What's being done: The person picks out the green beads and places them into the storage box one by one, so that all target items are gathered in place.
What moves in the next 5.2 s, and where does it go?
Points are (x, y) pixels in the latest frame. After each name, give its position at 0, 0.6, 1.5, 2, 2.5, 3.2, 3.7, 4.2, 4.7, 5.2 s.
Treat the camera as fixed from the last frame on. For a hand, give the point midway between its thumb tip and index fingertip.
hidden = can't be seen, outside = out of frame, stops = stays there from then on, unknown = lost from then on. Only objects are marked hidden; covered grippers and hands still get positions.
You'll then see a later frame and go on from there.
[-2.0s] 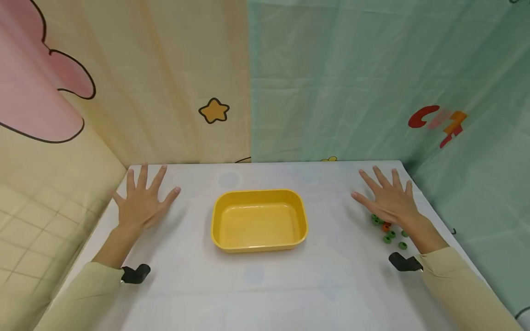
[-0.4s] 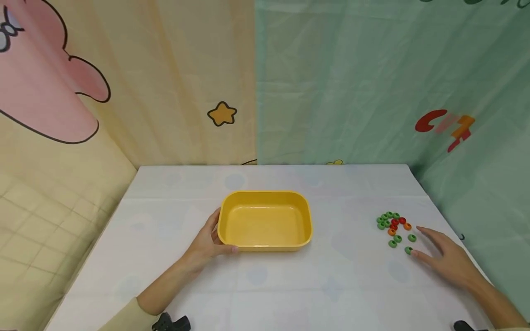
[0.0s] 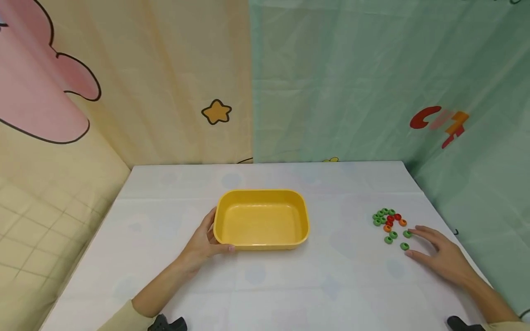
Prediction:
green ring bead: (407, 234) (406, 235) (398, 222) (375, 212) (349, 202) (315, 191) (294, 188) (267, 187) (244, 190) (227, 217)
right hand: (409, 241) (406, 237) (397, 224) (373, 215) (348, 205) (315, 194) (294, 190) (267, 190) (244, 194) (236, 198)

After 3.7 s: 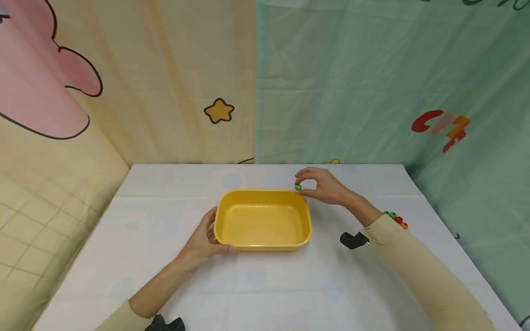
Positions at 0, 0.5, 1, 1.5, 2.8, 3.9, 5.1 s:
green ring bead: (298, 188) (271, 186) (248, 189) (232, 217) stops
right hand: (295, 191) (269, 190) (246, 194) (237, 198) (285, 193) (344, 205) (404, 242)

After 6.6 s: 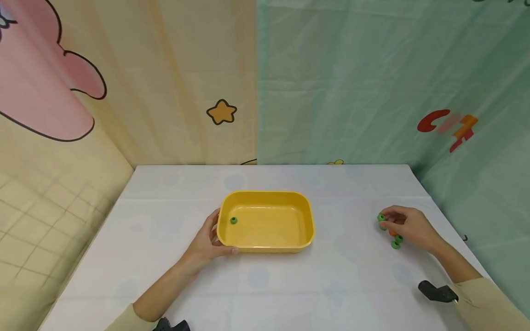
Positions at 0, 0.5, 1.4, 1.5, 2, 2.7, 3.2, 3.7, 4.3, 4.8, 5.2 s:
green ring bead: (381, 217) (359, 208) (331, 201) (328, 200) (314, 195) (285, 192) (260, 195) (234, 242) stops
right hand: (381, 222) (358, 212) (330, 205) (327, 204) (312, 200) (282, 195) (258, 199) (246, 198) (266, 197) (287, 195) (303, 194)

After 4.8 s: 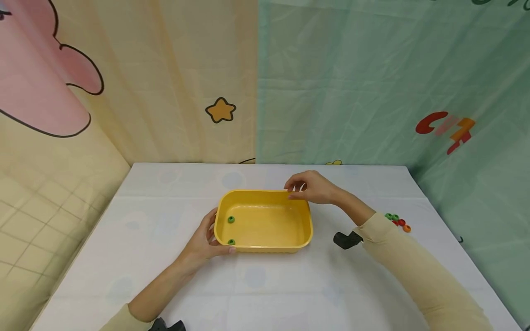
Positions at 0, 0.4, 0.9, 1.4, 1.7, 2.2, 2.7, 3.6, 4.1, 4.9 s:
green ring bead: (396, 239) (396, 239) (396, 239) (396, 239) (396, 239) (396, 239) (396, 239) (396, 233) (381, 221) (348, 202)
right hand: (285, 195) (302, 195) (323, 199) (348, 206) (362, 213) (385, 225) (403, 238) (395, 236) (383, 223) (347, 205)

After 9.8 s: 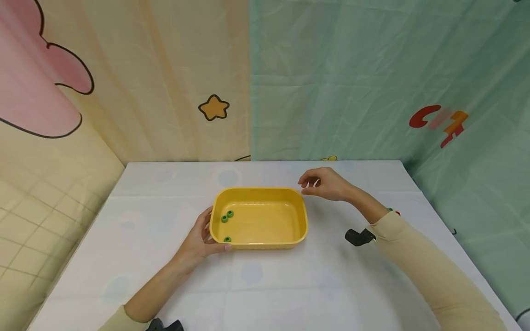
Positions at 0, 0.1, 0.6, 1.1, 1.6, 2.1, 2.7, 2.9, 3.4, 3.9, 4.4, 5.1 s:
green ring bead: (386, 239) (386, 239) (386, 239) (386, 239) (386, 239) (386, 239) (386, 239) (386, 237) (385, 231) (375, 218) (358, 209) (327, 199)
right hand: (300, 190) (303, 191) (318, 194) (333, 204) (355, 211) (382, 223) (386, 241) (383, 240) (382, 235) (374, 222) (355, 213) (324, 203)

